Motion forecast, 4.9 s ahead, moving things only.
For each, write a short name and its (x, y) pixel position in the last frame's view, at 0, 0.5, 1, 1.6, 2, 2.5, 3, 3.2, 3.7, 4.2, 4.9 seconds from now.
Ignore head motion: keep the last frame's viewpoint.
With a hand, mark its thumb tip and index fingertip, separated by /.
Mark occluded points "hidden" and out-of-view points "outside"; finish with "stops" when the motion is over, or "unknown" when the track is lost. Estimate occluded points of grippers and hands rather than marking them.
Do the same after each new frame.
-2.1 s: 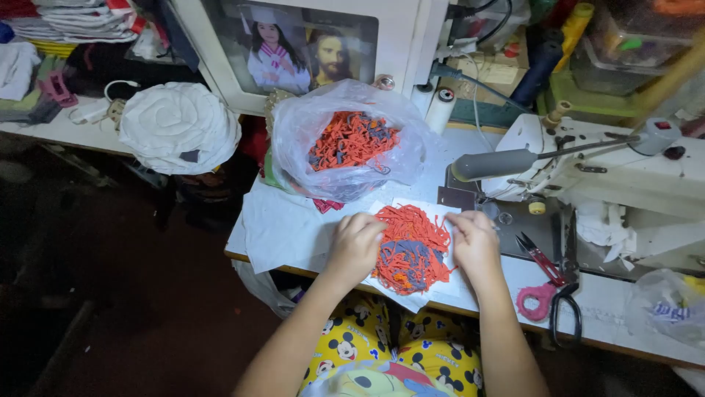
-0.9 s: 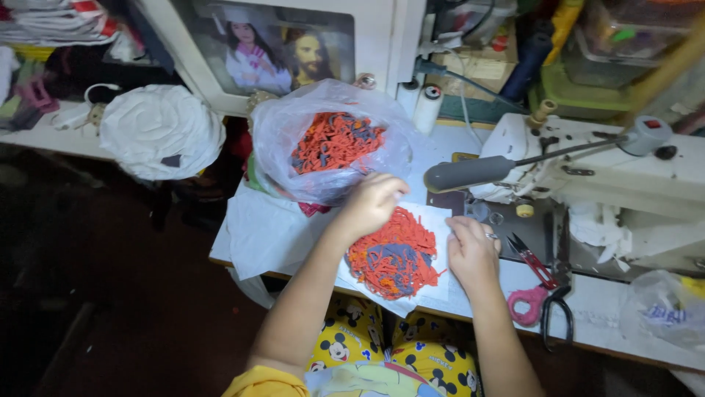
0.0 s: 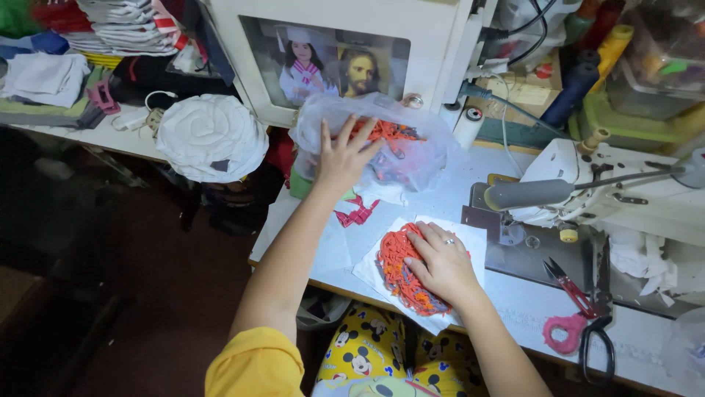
clear plastic bag of orange fabric scraps: (374, 143) (374, 143) (378, 137) (381, 141) (385, 134) (380, 142) (370, 149) (420, 163) stops
rectangular white cloth: hidden hidden hidden hidden hidden (410, 189) (436, 172) (399, 162) (369, 165) (389, 160) (364, 161)
left hand: (368, 147)/(380, 141) (361, 167)/(381, 142) (353, 153)/(363, 142) (349, 161)/(366, 139) (350, 162)/(368, 121) (342, 141)/(355, 127) (351, 179)/(356, 154) (383, 208)/(384, 168) (314, 129)/(320, 125) (349, 155)/(361, 133) (336, 125)/(334, 111)
right hand: (406, 260)/(408, 234) (403, 234)/(404, 218) (385, 176)/(382, 174) (369, 203)/(372, 187) (393, 173)/(383, 160) (468, 156)/(457, 137) (456, 147)/(451, 133) (419, 128)/(410, 106) (421, 151)/(422, 139) (439, 132)/(435, 134) (496, 154)/(493, 165)

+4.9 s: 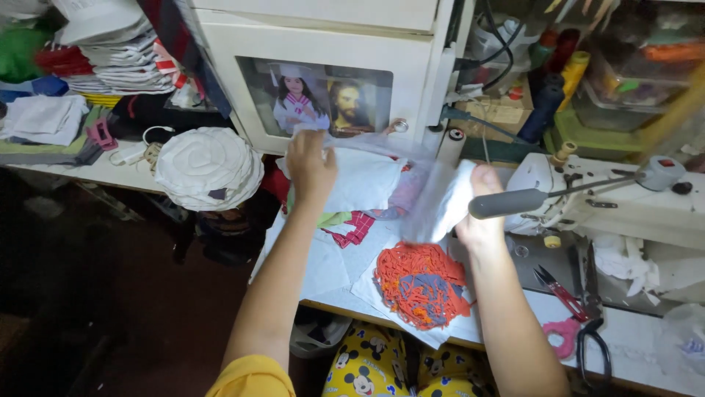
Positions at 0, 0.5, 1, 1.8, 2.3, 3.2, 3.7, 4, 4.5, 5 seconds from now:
large scissors with pink-wrapped handle: (587, 320) (587, 320) (587, 320) (594, 312) (618, 336) (421, 365) (427, 368) (430, 368) (429, 370) (416, 362)
white fabric scrap: (441, 204) (423, 314) (390, 367) (420, 392) (368, 306) (323, 263) (338, 274) (337, 276) (335, 277) (327, 252)
left hand: (327, 148)/(325, 135) (419, 289)/(423, 268) (405, 352)/(411, 342) (400, 379)/(428, 371) (362, 277)/(368, 272) (357, 284)/(359, 281) (331, 248)/(327, 234) (324, 247)/(325, 247) (329, 256)/(327, 251) (334, 281)/(332, 279)
right hand: (475, 166)/(474, 176) (432, 273)/(425, 249) (426, 333)/(420, 312) (587, 352)/(606, 350) (617, 371)/(637, 381) outside outside outside outside outside

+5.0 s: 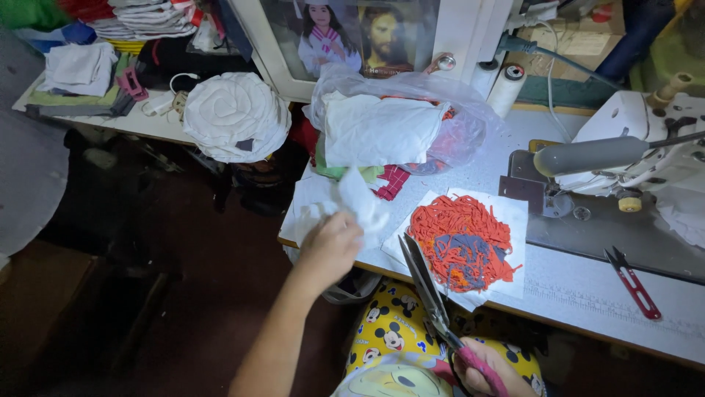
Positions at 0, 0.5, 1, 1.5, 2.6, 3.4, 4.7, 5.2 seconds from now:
large scissors with pink-wrapped handle: (442, 328) (432, 318) (427, 314) (423, 306) (421, 303) (415, 296) (407, 286) (407, 284)
white fabric scrap: (350, 210) (342, 217) (342, 222) (346, 229) (346, 233) (342, 233) (331, 238) (328, 239)
left hand: (357, 240)/(355, 238) (372, 236)/(374, 230) (372, 246)/(379, 243) (380, 261)/(388, 259) (383, 266)/(382, 272) (374, 268)/(375, 272) (368, 220)/(368, 228) (373, 223)/(370, 234)
right hand: (456, 366)/(462, 372) (455, 343)/(445, 360) (454, 342)/(438, 359) (448, 329)/(432, 348) (430, 333)/(435, 339) (422, 329)/(437, 336) (412, 319)/(429, 321) (407, 315)/(428, 318)

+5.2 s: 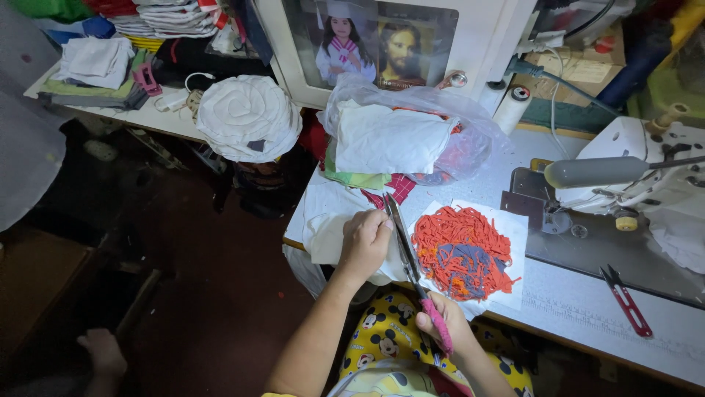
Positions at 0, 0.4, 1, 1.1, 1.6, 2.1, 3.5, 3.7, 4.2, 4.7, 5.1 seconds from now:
large scissors with pink-wrapped handle: (416, 282) (415, 282) (415, 279) (413, 278) (533, 325) (612, 297) (601, 322) stops
white fabric scrap: (342, 235) (344, 235) (343, 237) (342, 237) (377, 243) (384, 251) (405, 306) (393, 312) (428, 377) (516, 347) outside
white fabric scrap: hidden hidden hidden hidden hidden hidden hidden hidden hidden (356, 339) outside
left hand: (386, 222)/(383, 232) (385, 222)/(378, 234) (387, 229)/(374, 240) (386, 227)/(378, 239) (389, 219)/(397, 206) (399, 210)/(409, 203) (393, 258)/(408, 235) (391, 248)/(393, 226) (410, 336)/(404, 332) (351, 326)/(356, 314) (440, 391)/(445, 360)
right hand: (414, 314)/(432, 319) (409, 315)/(434, 320) (409, 312)/(430, 316) (406, 312)/(431, 317) (516, 367)/(537, 369) (584, 318)/(625, 346) (415, 299)/(431, 243) (436, 292)/(435, 275) (439, 344)/(433, 333) (529, 344)/(520, 328) (487, 363)/(464, 348)

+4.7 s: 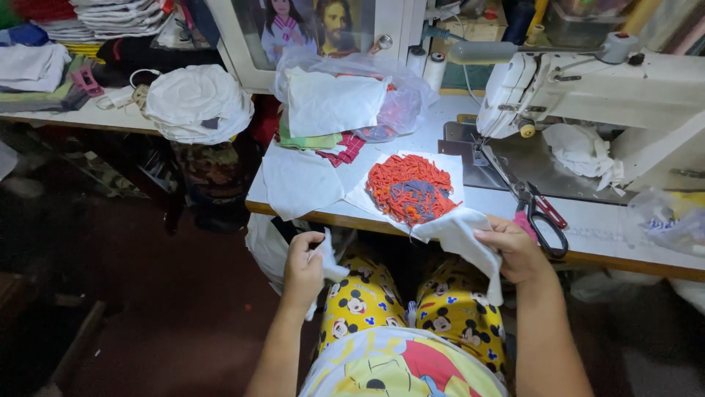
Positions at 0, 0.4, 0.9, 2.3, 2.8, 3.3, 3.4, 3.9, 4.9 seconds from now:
white fabric scrap: (465, 237) (454, 260) (420, 201) (426, 150) (428, 147) (429, 137) (428, 137) (446, 100) (446, 100)
white fabric scrap: (327, 265) (382, 280) (338, 260) (363, 193) (362, 199) (364, 202) (363, 201) (367, 183) (396, 138)
left hand: (322, 254)/(325, 241) (404, 266)/(405, 243) (379, 229)/(378, 212) (377, 143)/(388, 146) (373, 150)/(393, 144) (392, 159)/(399, 155) (388, 153)/(394, 146) (373, 166)/(402, 142) (361, 101)/(368, 111)
right hand: (475, 234)/(467, 226) (442, 249)/(422, 243) (470, 231)/(462, 231) (471, 157)/(456, 159) (472, 162)/(457, 156) (429, 186)/(434, 163) (425, 193)/(431, 169) (387, 194)/(379, 154) (450, 189)/(443, 189)

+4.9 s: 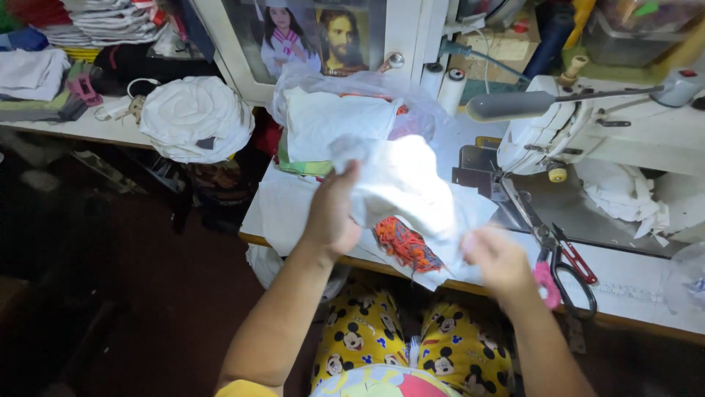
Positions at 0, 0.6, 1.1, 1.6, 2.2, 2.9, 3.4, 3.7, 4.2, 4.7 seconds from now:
white fabric scrap: (468, 215) (468, 215) (421, 199) stops
white fabric scrap: (402, 190) (304, 232) (321, 260) (372, 265) (382, 311) (409, 259) (395, 255) (388, 261) (411, 233) (413, 235)
left hand: (358, 161)/(371, 159) (273, 233)/(283, 206) (289, 252)/(308, 225) (324, 251)/(360, 230) (316, 278)/(349, 272) (349, 227)/(388, 210) (363, 226)/(375, 220) (354, 208)/(376, 204) (374, 192)/(404, 184) (415, 215)/(421, 195)
right hand: (462, 247)/(454, 243) (431, 320)/(418, 285) (429, 233)/(398, 220) (413, 296)/(407, 272) (416, 325)/(414, 322) (447, 284)/(447, 254) (443, 306)/(427, 304) (450, 294)/(436, 284) (460, 265)/(446, 258) (419, 262)/(430, 227)

